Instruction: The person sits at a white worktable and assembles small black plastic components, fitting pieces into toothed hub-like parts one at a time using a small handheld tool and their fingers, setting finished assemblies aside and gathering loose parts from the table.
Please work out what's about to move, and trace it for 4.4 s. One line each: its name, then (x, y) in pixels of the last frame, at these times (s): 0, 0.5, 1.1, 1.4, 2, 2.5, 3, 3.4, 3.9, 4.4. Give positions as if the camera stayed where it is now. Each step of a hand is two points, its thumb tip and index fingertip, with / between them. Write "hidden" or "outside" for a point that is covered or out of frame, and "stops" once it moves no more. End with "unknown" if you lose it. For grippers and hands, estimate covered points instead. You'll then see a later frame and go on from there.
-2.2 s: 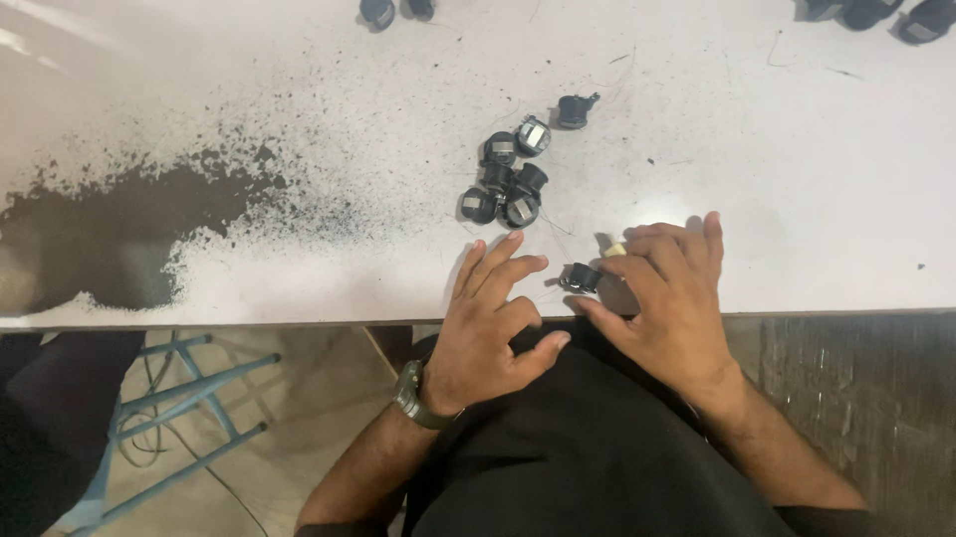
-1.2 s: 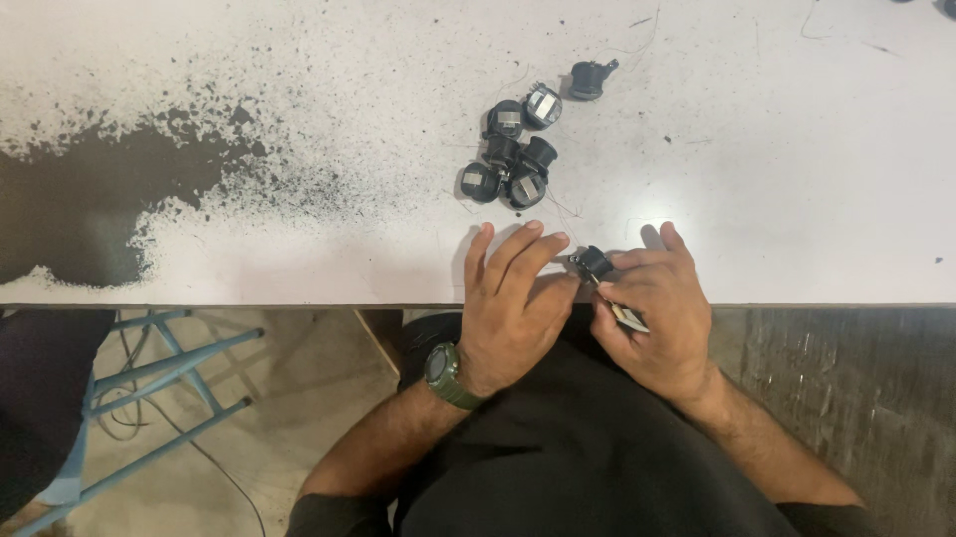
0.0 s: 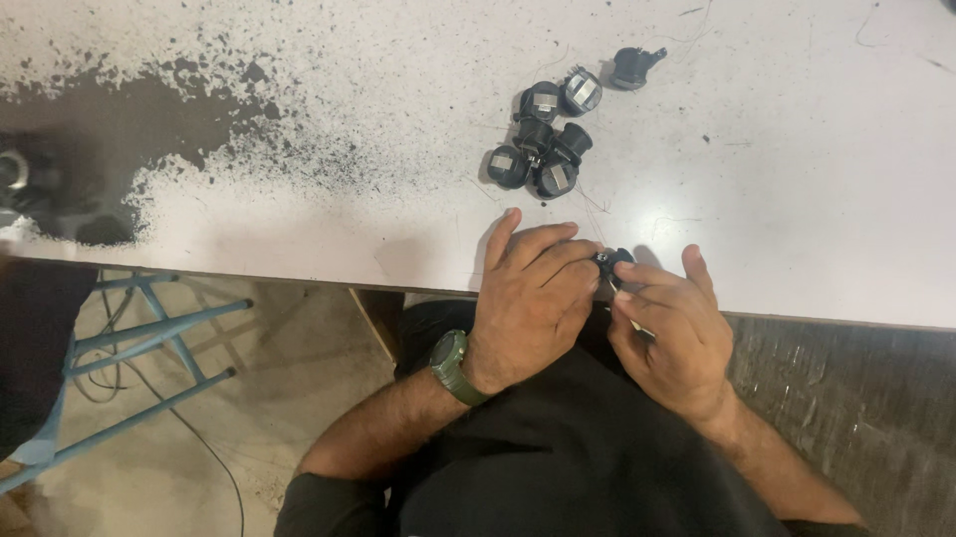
black plastic bobbin: (614, 265) (614, 266) (610, 270) (613, 271) (619, 272) (637, 255) (780, 190) stops
black plastic bobbin: (556, 176) (556, 176) (556, 176) (556, 176) (556, 176) (556, 176) (558, 213) (578, 276) (605, 273) (605, 274)
small blade tool with cream handle: (624, 307) (648, 243) (636, 248) (638, 246) (636, 318) (656, 303) (691, 257) (630, 247) (630, 248) (629, 317)
left hand: (590, 287)/(594, 275) (587, 278)/(587, 247) (581, 285)/(585, 273) (591, 272)/(587, 259) (593, 287)/(583, 281) (592, 274)/(571, 263) (580, 232)/(556, 191) (609, 289)/(566, 258) (575, 298)/(595, 270) (578, 297)/(579, 282)
right hand: (620, 297)/(628, 305) (609, 298)/(636, 254) (603, 292)/(624, 262) (606, 294)/(622, 262) (619, 309)/(639, 301) (647, 283)/(656, 277) (685, 279)/(680, 272) (599, 308)/(611, 261) (597, 296)/(615, 258) (611, 307)/(625, 302)

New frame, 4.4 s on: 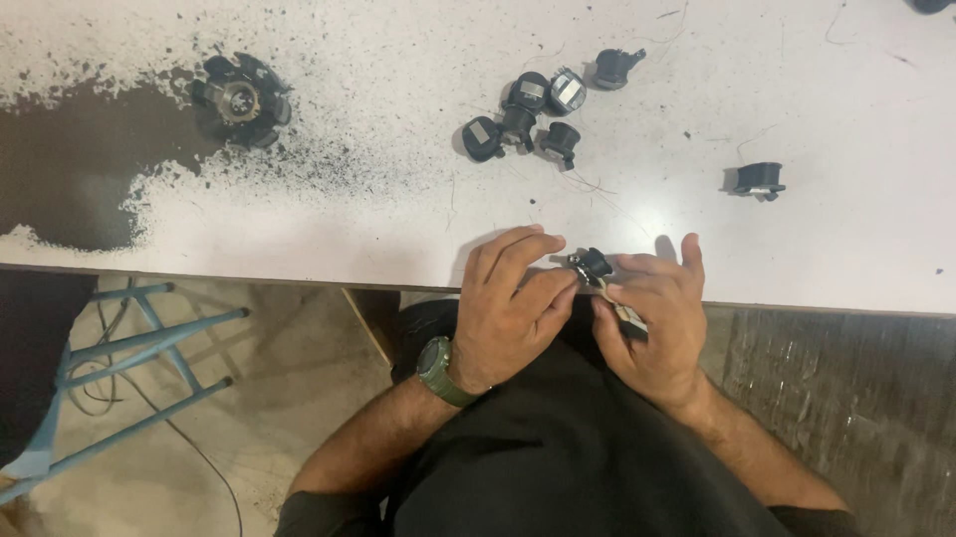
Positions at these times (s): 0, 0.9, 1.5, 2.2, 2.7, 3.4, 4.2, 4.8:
black plastic bobbin: (593, 265) (595, 262) (595, 261) (592, 267) (591, 266) (592, 267) (607, 271) (735, 152)
small blade tool with cream handle: (618, 307) (615, 310) (607, 291) (618, 240) (615, 241) (621, 244) (624, 314) (753, 223)
left hand: (569, 288)/(569, 274) (574, 283)/(573, 272) (568, 282)/(563, 264) (562, 280)/(565, 263) (564, 282)/(566, 265) (561, 280)/(561, 266) (585, 291)/(575, 279) (538, 167)/(578, 124)
right hand: (601, 299)/(614, 292) (604, 300)/(614, 300) (610, 291)/(611, 290) (585, 287)/(602, 252) (584, 288)/(601, 254) (588, 288)/(606, 255) (613, 306)/(623, 300) (747, 240)/(755, 233)

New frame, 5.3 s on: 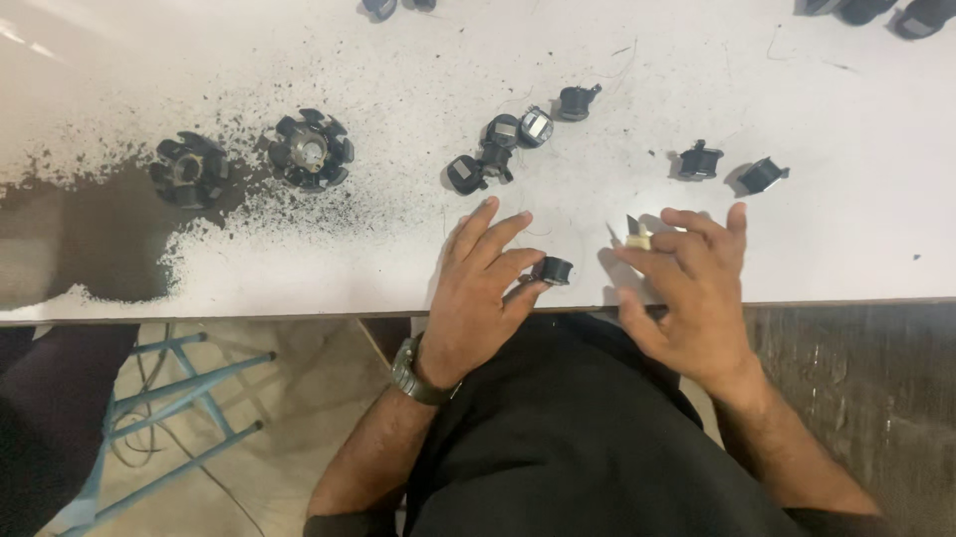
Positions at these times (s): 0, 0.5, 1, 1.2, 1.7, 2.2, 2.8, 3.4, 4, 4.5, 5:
small blade tool with cream handle: (638, 237) (594, 236) (599, 246) (618, 274) (603, 317) (602, 318) (595, 317) (596, 244) stops
left hand: (545, 288)/(544, 259) (527, 303)/(537, 257) (552, 292)/(552, 278) (552, 295)/(550, 285) (552, 294)/(552, 286) (554, 288)/(552, 281) (549, 290)/(550, 279) (540, 285)/(536, 272) (531, 290)/(531, 282) (522, 294)/(518, 285) (546, 288)/(539, 258)
right hand: (628, 289)/(625, 256) (567, 297)/(578, 253) (572, 293)/(586, 259) (587, 301)/(599, 280) (585, 305)/(590, 298) (583, 303)/(588, 299) (584, 300)/(585, 302) (572, 290)/(584, 255) (570, 292)/(582, 263) stops

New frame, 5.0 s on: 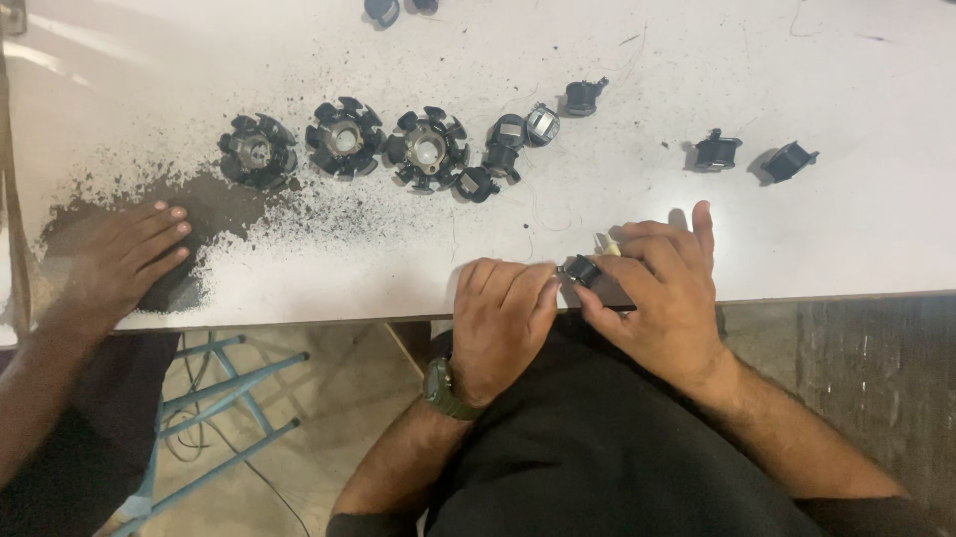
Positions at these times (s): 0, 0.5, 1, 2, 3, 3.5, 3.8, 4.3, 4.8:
black plastic bobbin: (580, 270) (580, 270) (577, 274) (595, 274) (748, 161) stops
black plastic bobbin: (475, 183) (475, 183) (475, 183) (475, 183) (540, 285) (594, 262) (598, 268) (599, 262) (589, 262)
small blade tool with cream handle: (608, 246) (607, 246) (602, 249) (626, 317) (640, 240) (620, 232) (622, 235) (626, 237) (630, 281)
left hand: (560, 289)/(551, 259) (556, 282)/(550, 259) (562, 285)/(559, 270) (575, 296)/(559, 289) (529, 300)/(548, 261) (540, 313)/(553, 287) (569, 285)/(584, 230) (596, 283)/(592, 269) (587, 301)/(570, 274)
right hand: (584, 291)/(597, 263) (583, 291)/(597, 265) (584, 301)/(592, 267) (611, 303)/(613, 298) (641, 292)/(621, 259) (602, 285)/(610, 252) (604, 289)/(609, 255) (602, 287)/(614, 258) (628, 294)/(630, 277)

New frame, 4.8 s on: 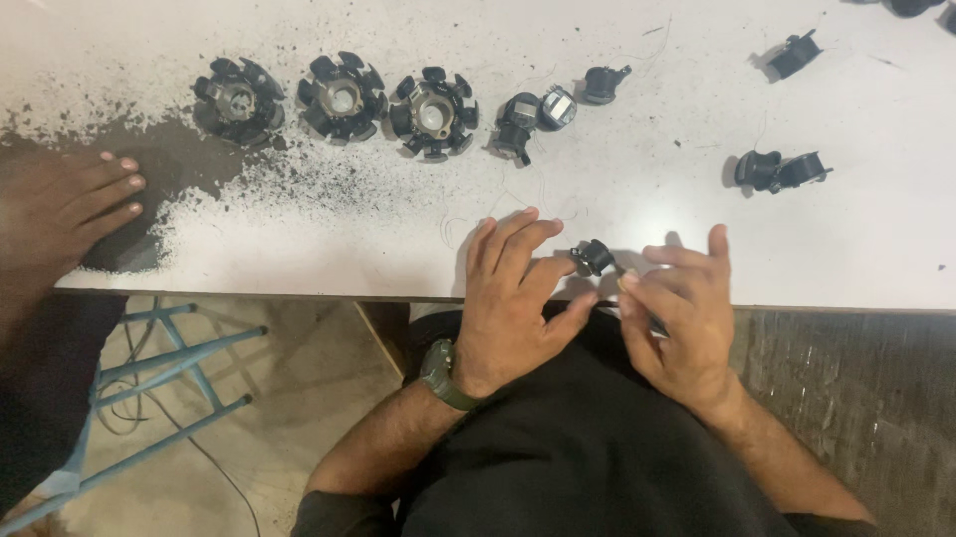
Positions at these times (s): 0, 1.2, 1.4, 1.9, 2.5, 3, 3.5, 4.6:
black plastic bobbin: (592, 258) (591, 260) (591, 260) (589, 262) (590, 261) (590, 266) (605, 274) (732, 170)
black plastic bobbin: (512, 140) (512, 140) (512, 140) (512, 140) (512, 140) (512, 140) (512, 140) (512, 186)
small blade tool with cream handle: (627, 280) (620, 311) (607, 302) (619, 313) (622, 237) (621, 244) (627, 318) hidden
left hand: (584, 297)/(570, 268) (574, 281)/(571, 269) (574, 281)/(574, 267) (567, 285)/(566, 270) (563, 273)/(562, 260) (568, 268)/(560, 261) (585, 288)/(573, 279) (500, 200)/(515, 165)
right hand: (622, 293)/(629, 276) (604, 299)/(608, 294) (601, 300)/(606, 301) (606, 294)/(605, 293) (594, 283)/(609, 252) (594, 290)/(604, 260) (609, 309)/(623, 301) (564, 328)/(547, 316)

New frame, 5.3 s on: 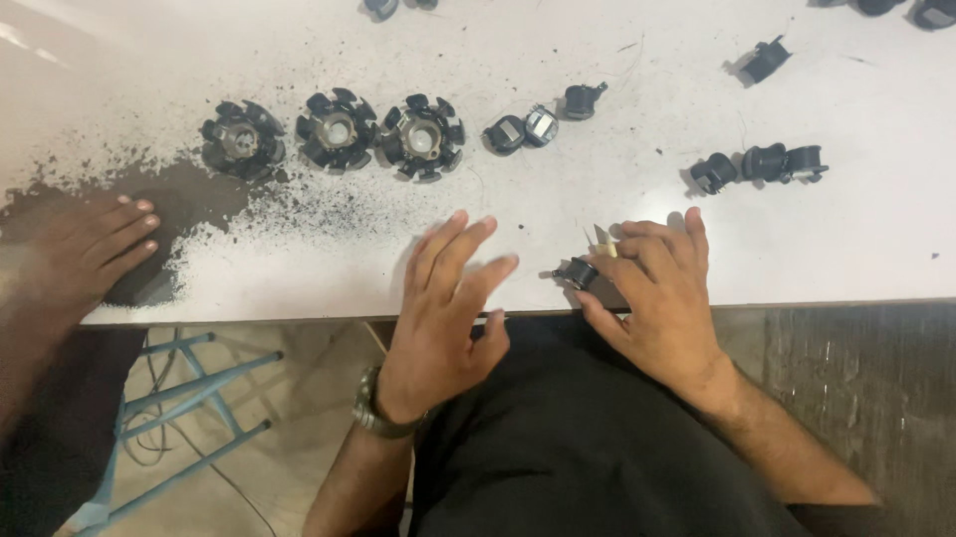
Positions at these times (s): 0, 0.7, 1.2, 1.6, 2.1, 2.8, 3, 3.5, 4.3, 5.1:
black plastic bobbin: (578, 273) (577, 278) (578, 278) (577, 277) (575, 277) (574, 276) (573, 277) (574, 277) (583, 273) (619, 236)
small blade tool with cream handle: (606, 246) (632, 277) (606, 321) (606, 326) (597, 324) (619, 295) (602, 253) (604, 255) (612, 294) (652, 273)
left hand: (512, 313)/(519, 262) (563, 301)/(557, 291) (563, 299)/(561, 292) (570, 297)/(568, 291) (561, 294)/(558, 285) (553, 301)/(549, 275) (549, 289)/(545, 258) (551, 297)/(553, 284) (559, 288)/(547, 280) (554, 257)/(538, 239)
right hand: (583, 300)/(592, 259) (604, 309)/(610, 284) (592, 313)/(598, 301) (589, 313)/(593, 303) (586, 321)/(589, 318) (611, 306)/(600, 297) (581, 302)/(593, 260) (580, 299)/(591, 268) (599, 303)/(606, 290) (640, 269)/(646, 258)

